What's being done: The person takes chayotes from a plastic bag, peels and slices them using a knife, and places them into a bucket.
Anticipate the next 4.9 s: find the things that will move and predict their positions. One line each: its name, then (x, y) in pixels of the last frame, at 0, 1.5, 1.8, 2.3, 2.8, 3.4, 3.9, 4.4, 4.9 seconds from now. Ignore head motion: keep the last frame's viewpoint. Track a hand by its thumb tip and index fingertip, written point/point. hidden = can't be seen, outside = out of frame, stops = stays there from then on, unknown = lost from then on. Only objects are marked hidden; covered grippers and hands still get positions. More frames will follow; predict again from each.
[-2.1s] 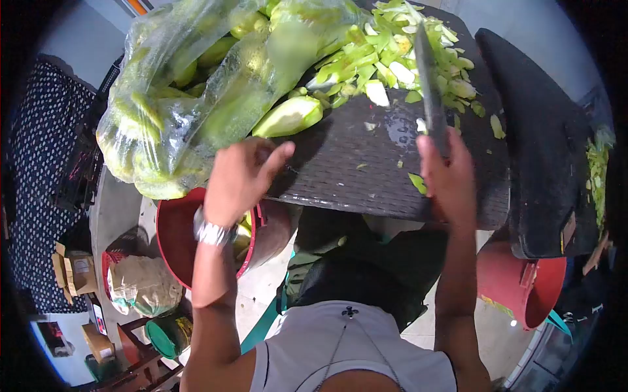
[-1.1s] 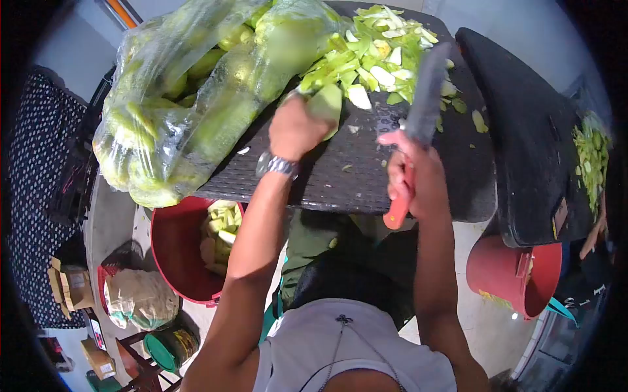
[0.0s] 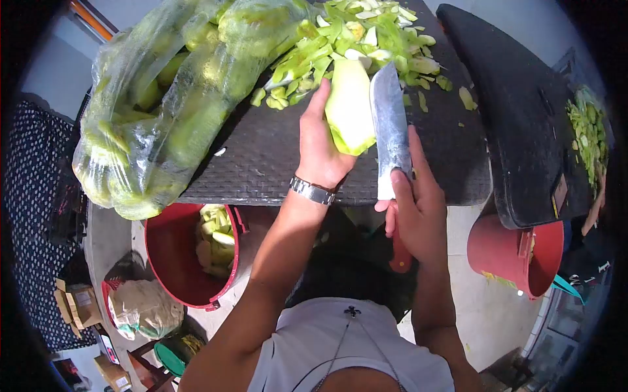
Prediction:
large knife with red-brown handle: (394, 165) (375, 169) (409, 158) (348, 156) (340, 163) (351, 152) (352, 152) (361, 167) (393, 170)
peeled pale green chayote half: (350, 106) (360, 118) (315, 94) (333, 107) (330, 113) (347, 129) (351, 126) (351, 113) (342, 117)
left hand: (322, 81)/(354, 75) (334, 97)/(370, 99) (274, 77)/(313, 64) (282, 91)/(330, 75) (279, 100)/(328, 81) (298, 123)/(337, 97) (314, 112)/(339, 103) (300, 96)/(331, 85) (309, 80)/(341, 75)
right hand: (397, 175)/(408, 135) (384, 166)/(382, 137) (398, 188)/(402, 155) (354, 190)/(380, 149) (348, 189)/(378, 148) (356, 170)/(383, 137) (360, 175)/(385, 138) (378, 207)/(389, 170) (402, 186)/(390, 199)

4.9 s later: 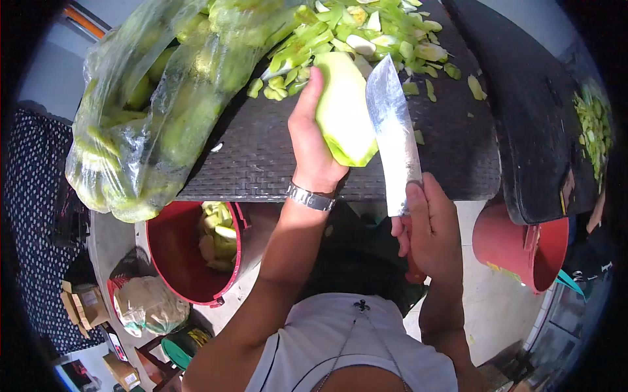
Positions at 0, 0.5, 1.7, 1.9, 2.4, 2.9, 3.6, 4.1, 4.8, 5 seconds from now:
large knife with red-brown handle: (401, 167) (405, 165) (369, 153) (360, 148) (359, 157) (360, 156) (398, 46) (371, 169) (377, 180) (381, 171)
peeled pale green chayote half: (345, 110) (370, 131) (352, 101) (338, 94) (337, 98) (344, 100) (308, 104) (301, 101) (322, 111) (344, 125)
left hand: (307, 68)/(343, 62) (338, 88)/(375, 89) (323, 59)/(358, 70) (308, 55)/(328, 57) (299, 68)/(337, 70) (306, 64)/(342, 69) (279, 74)/(309, 69) (265, 67)/(301, 67) (288, 68)/(327, 71) (314, 79)/(353, 86)
right hand: (411, 184)/(398, 198) (407, 178)/(396, 186) (362, 129)/(362, 164) (349, 124)/(355, 157) (348, 128)/(352, 161) (356, 124)/(357, 166) (385, 48)/(416, 58) (379, 173)/(381, 187) (381, 193)/(378, 203) (381, 181)/(376, 192)

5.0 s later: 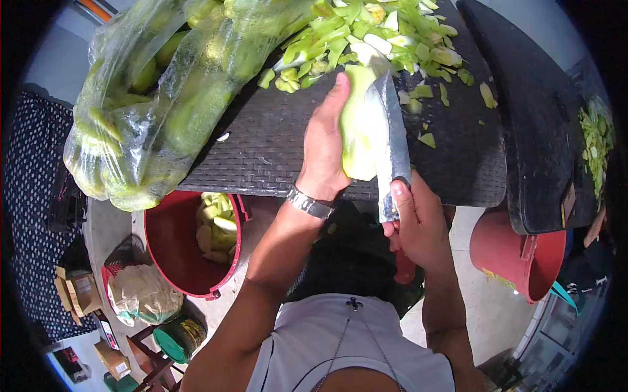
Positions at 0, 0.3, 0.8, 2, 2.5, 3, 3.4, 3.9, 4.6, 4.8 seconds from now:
large knife with red-brown handle: (394, 171) (387, 180) (405, 165) (360, 179) (364, 182) (357, 175) (364, 175) (373, 179) (405, 183) (400, 188)
peeled pale green chayote half: (361, 122) (364, 119) (347, 108) (331, 107) (333, 109) (333, 121) (341, 120) (349, 118) (339, 114) (341, 112)
left hand: (335, 73)/(372, 84) (335, 71)/(381, 87) (307, 76)/(351, 73) (268, 86)/(331, 71) (274, 85)/(339, 71) (269, 101)/(333, 82) (278, 98)/(333, 83) (292, 80)/(322, 65) (304, 73)/(344, 74) (309, 73)/(348, 73)
right hand: (395, 182)/(387, 192) (392, 189)/(382, 201) (414, 159)/(401, 180) (363, 203)/(375, 197) (369, 205)/(373, 198) (358, 196)/(366, 186) (367, 189)/(370, 192) (375, 206)/(386, 177) (410, 207)/(415, 161) (407, 214)/(414, 162)

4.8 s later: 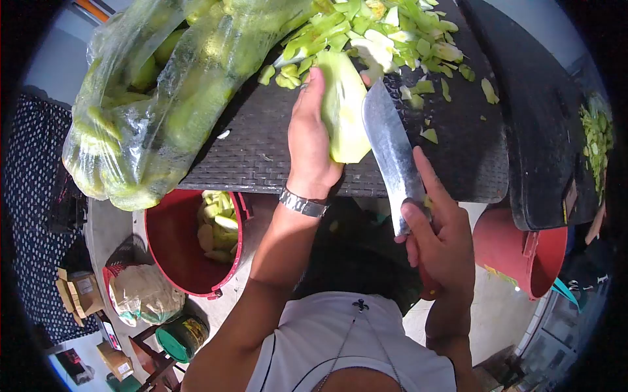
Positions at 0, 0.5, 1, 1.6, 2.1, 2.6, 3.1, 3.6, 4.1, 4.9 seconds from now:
large knife with red-brown handle: (403, 184) (401, 179) (389, 185) (389, 184) (403, 120) (389, 127) (432, 102) (446, 123) (468, 129) (469, 131)
peeled pale green chayote half: (343, 108) (360, 118) (359, 107) (356, 107) (348, 106) (345, 115) (341, 117) (192, 218) hidden hidden
left hand: (311, 69)/(349, 68) (336, 80)/(362, 76) (334, 72)/(374, 77) (330, 69)/(370, 76) (312, 67)/(353, 73) (302, 69)/(360, 76) (309, 70)/(363, 79) (209, 227)/(195, 196) (149, 95)/(146, 94) (257, 53)/(262, 47)
right hand: (411, 210)/(417, 158) (408, 200)/(418, 147) (396, 210)/(404, 160) (395, 201)/(398, 155) (409, 107)/(385, 85) (407, 148)/(399, 112) (435, 116)/(435, 97) (446, 129)/(442, 128) (466, 136)/(471, 117) (461, 146)/(467, 117)

